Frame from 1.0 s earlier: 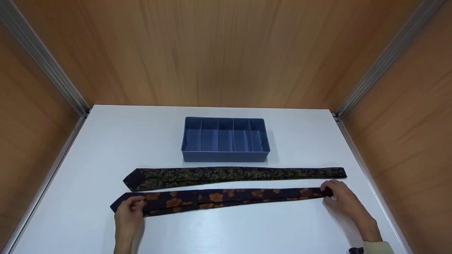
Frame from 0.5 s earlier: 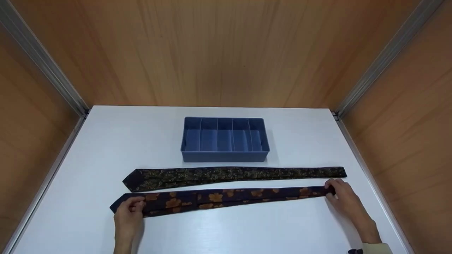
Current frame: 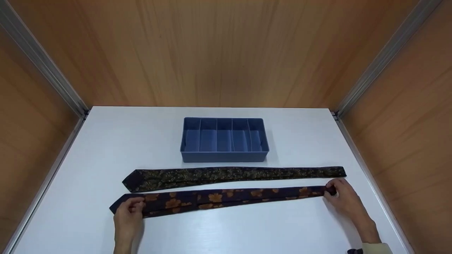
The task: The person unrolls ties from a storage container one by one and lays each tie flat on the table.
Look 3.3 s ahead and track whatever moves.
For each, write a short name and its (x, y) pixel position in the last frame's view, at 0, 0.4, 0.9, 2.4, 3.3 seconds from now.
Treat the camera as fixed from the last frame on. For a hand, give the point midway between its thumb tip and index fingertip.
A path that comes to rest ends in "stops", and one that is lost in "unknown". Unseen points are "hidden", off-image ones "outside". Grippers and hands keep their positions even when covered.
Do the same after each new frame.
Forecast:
right hand: (324, 191) (328, 189) (331, 188) (336, 188) (334, 180)

